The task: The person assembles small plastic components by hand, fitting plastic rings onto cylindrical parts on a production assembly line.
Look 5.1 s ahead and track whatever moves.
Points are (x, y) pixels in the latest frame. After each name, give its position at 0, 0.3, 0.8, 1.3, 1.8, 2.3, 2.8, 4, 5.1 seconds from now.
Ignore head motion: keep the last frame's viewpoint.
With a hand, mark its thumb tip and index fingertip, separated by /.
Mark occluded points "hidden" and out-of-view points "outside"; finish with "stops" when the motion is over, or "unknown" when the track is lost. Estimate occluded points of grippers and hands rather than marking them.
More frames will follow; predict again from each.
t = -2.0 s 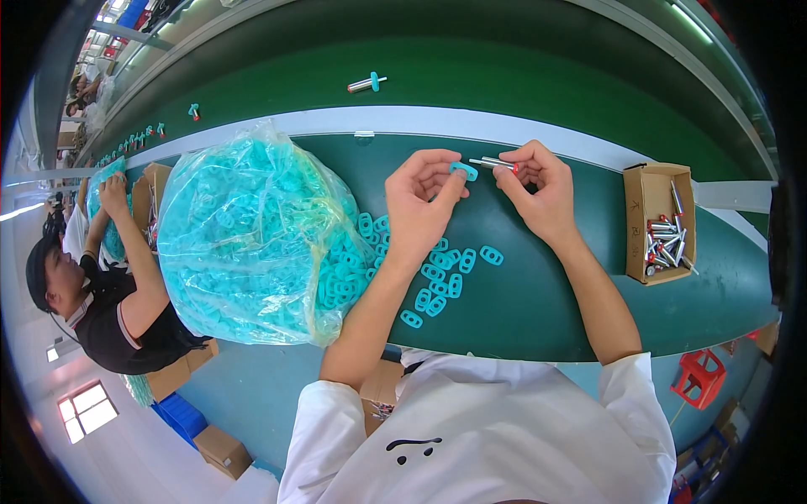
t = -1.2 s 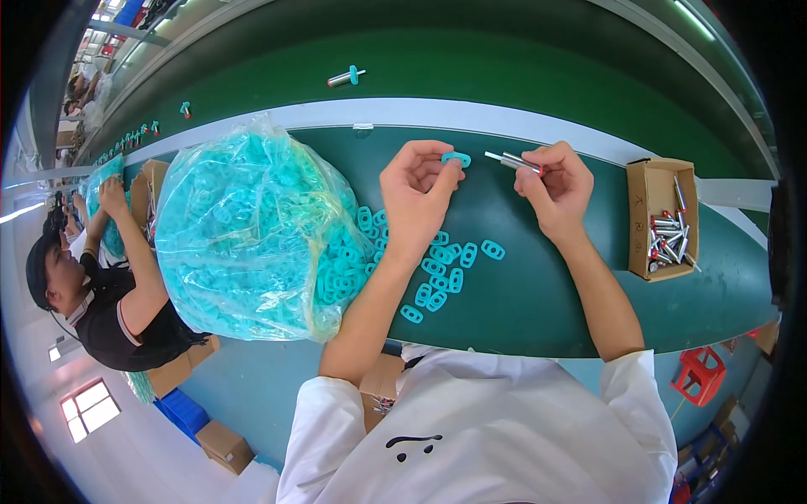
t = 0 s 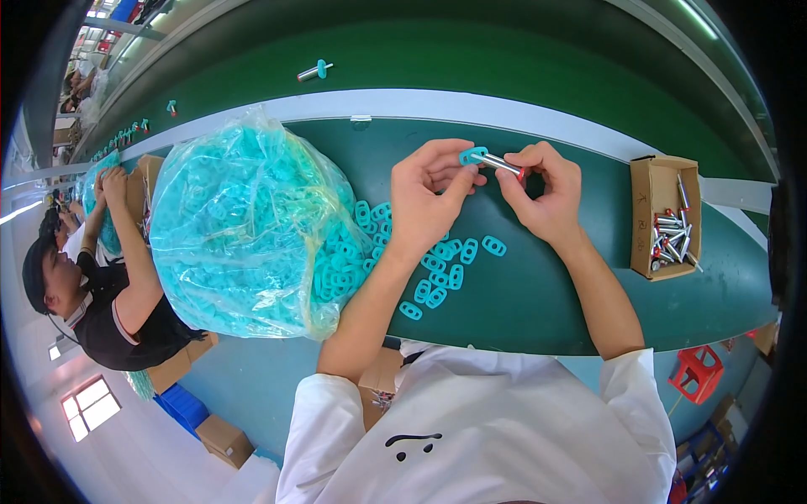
teal oval plastic ring: (473, 155) (477, 157) (479, 157) (475, 159) (468, 157) (481, 160) (478, 160) (473, 160) (494, 170)
metal cylinder with red cap: (503, 165) (502, 167) (498, 167) (493, 171) (486, 172) (500, 174) (496, 171) (490, 167) (503, 182)
left hand: (471, 169)/(472, 147) (473, 169)/(475, 149) (475, 170)/(478, 150) (472, 170)/(476, 152) (464, 167)/(472, 148) (475, 174)/(482, 157) (473, 174)/(480, 147) (472, 175)/(479, 151) (482, 184)/(493, 161)
right hand: (501, 175)/(508, 163) (499, 174)/(507, 163) (496, 176)/(504, 166) (491, 182)/(496, 170) (488, 183)/(492, 173) (494, 180)/(501, 172) (494, 181)/(499, 168) (480, 178)/(491, 159) (489, 171)/(518, 187)

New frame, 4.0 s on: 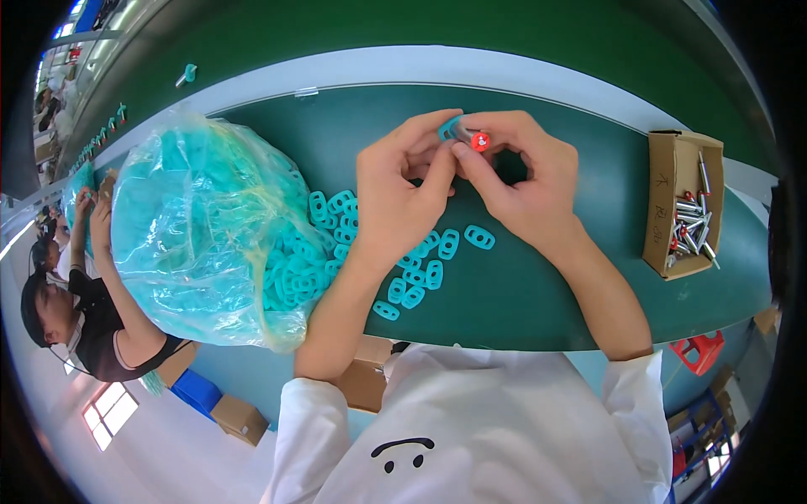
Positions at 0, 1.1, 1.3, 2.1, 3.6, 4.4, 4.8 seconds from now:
teal oval plastic ring: (450, 129) (469, 143) (473, 144) (451, 136) (460, 144) stops
metal cylinder with red cap: (472, 137) (480, 159) (485, 161) (463, 140) (475, 156) stops
left hand: (450, 147)/(458, 116) (463, 160)/(476, 129) (464, 162)/(476, 129) (455, 152)/(463, 122) (451, 157)/(470, 131) (453, 154)/(464, 124) (450, 155)/(465, 125)
right hand: (459, 153)/(473, 127) (470, 144)/(509, 165) (472, 146)/(509, 165) (465, 147)/(486, 144) (461, 156)/(484, 151) (458, 155)/(486, 138) (458, 157)/(491, 150)

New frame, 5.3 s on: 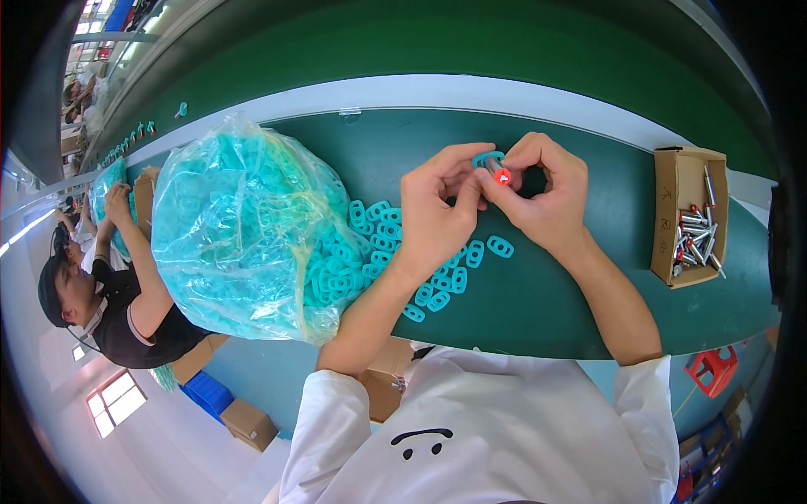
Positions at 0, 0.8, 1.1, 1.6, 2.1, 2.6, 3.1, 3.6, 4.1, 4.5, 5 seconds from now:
teal oval plastic ring: (488, 159) (523, 119) (540, 34) (496, 22) stops
metal cylinder with red cap: (498, 171) (543, 143) (550, 50) (506, 38) stops
teal oval plastic ring: (501, 247) (501, 247) (501, 247) (513, 206) (507, 182) (483, 151) (485, 153) (481, 145) (485, 149) (493, 156) (504, 164)
metal cylinder with red cap: hidden hidden hidden hidden (705, 205) (512, 174) (499, 171) (492, 168) (491, 172) (504, 174) (505, 181)
left hand: (476, 174)/(490, 148) (456, 173)/(465, 130) (505, 251)/(508, 222) (500, 214)/(503, 209) (503, 192)/(502, 176) (487, 169)/(481, 142) (479, 161)/(487, 146) (473, 159)/(480, 139) (474, 162)/(484, 144) (477, 169)/(488, 151) (484, 172)/(493, 157)
right hand: (485, 173)/(512, 171) (519, 134)/(537, 136) (551, 53)/(562, 50) (701, 221)/(702, 200) (699, 207)/(701, 194) (516, 184)/(522, 170) (501, 180)/(505, 168) (483, 172)/(494, 159) (487, 169)/(493, 159) (488, 167)/(517, 182) (488, 167)/(520, 196)

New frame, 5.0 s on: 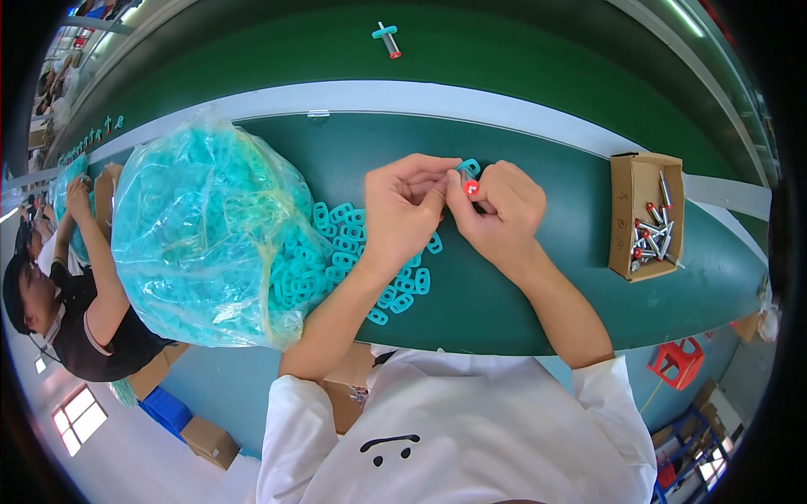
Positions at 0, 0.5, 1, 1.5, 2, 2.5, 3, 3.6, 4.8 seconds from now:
teal oval plastic ring: (468, 169) (462, 160) (452, 152) (454, 151) (503, 77) (499, 43) stops
metal cylinder with red cap: (469, 184) (468, 175) (471, 168) (474, 167) (519, 92) (510, 60) stops
teal oval plastic ring: (434, 242) (434, 242) (434, 242) (434, 242) (434, 242) (430, 237) (439, 227) (416, 138) (415, 137)
metal cylinder with red cap: hidden hidden hidden hidden hidden hidden (665, 195) (478, 134) (460, 153)
left hand: (447, 177)/(456, 163) (446, 172)/(453, 154) (440, 169)/(449, 146) (444, 161)/(451, 144) (448, 176)/(448, 151) (434, 249)/(435, 228) (436, 232)/(433, 213) (427, 152)/(418, 148) (419, 150)/(410, 131)
right hand: (452, 172)/(482, 199) (453, 170)/(480, 184) (461, 169)/(475, 159) (463, 168)/(475, 158) (515, 91)/(521, 84) (647, 195)/(655, 176) (664, 208)/(670, 204) (469, 143)/(471, 122) (461, 162)/(462, 145)

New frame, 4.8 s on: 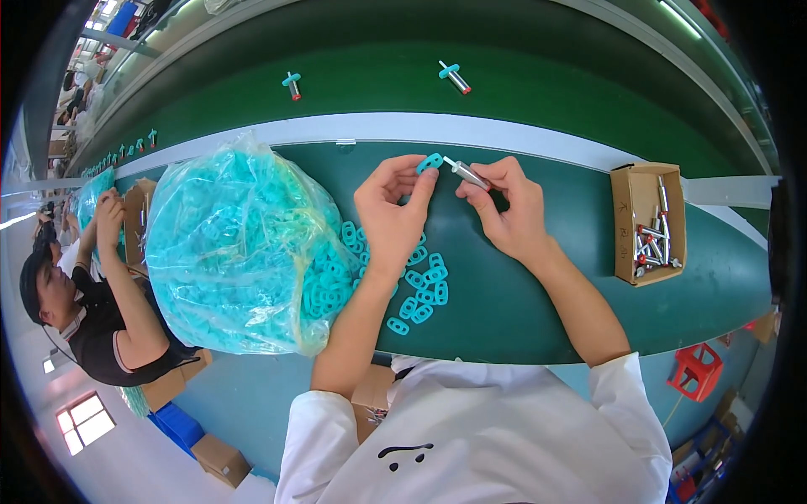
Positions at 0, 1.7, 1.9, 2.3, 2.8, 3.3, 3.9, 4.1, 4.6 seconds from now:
teal oval plastic ring: (430, 164) (450, 172) stops
left hand: (434, 175)/(426, 159) (445, 185)/(445, 168) (447, 187)/(449, 169) (448, 190)/(450, 175) (448, 188)/(455, 169) (450, 192)/(456, 155) (449, 192)/(457, 151) (449, 193)/(456, 153) (451, 186)/(459, 154)

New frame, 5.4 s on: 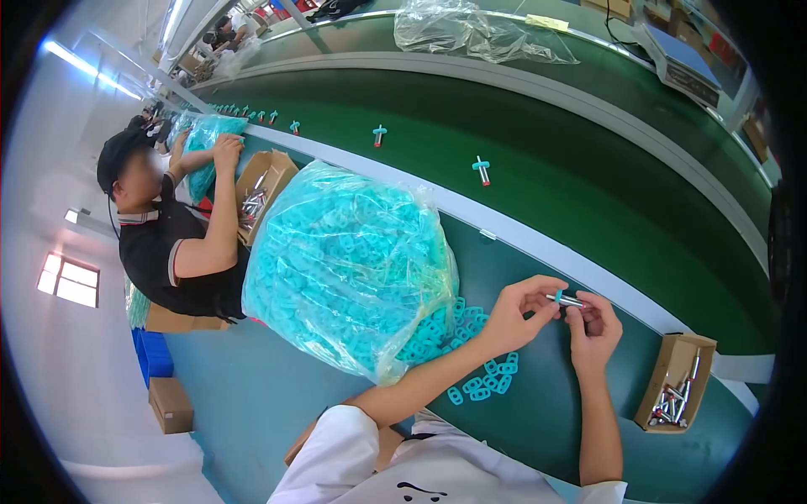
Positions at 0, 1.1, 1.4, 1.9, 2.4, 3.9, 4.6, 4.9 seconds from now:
teal oval plastic ring: (559, 296) (536, 290) (534, 297) (532, 302) (532, 298) (532, 298) (612, 226) (612, 226)
metal cylinder with red cap: (574, 302) (555, 299) (555, 307) (552, 311) (553, 310) (554, 306) (617, 242) (617, 242)
left hand: (552, 307)/(564, 284) (549, 301)/(565, 286) (549, 310)/(562, 292) (549, 309)/(559, 297) (549, 310)/(558, 297) (546, 311)/(555, 295) (503, 364)/(519, 345) (515, 368)/(522, 355)
right hand: (569, 310)/(577, 295) (558, 309)/(564, 294) (557, 316)/(563, 300) (561, 315)/(564, 306) (559, 315)/(564, 304) (556, 314)/(562, 302) (631, 320)/(645, 309) (670, 362)/(675, 349)

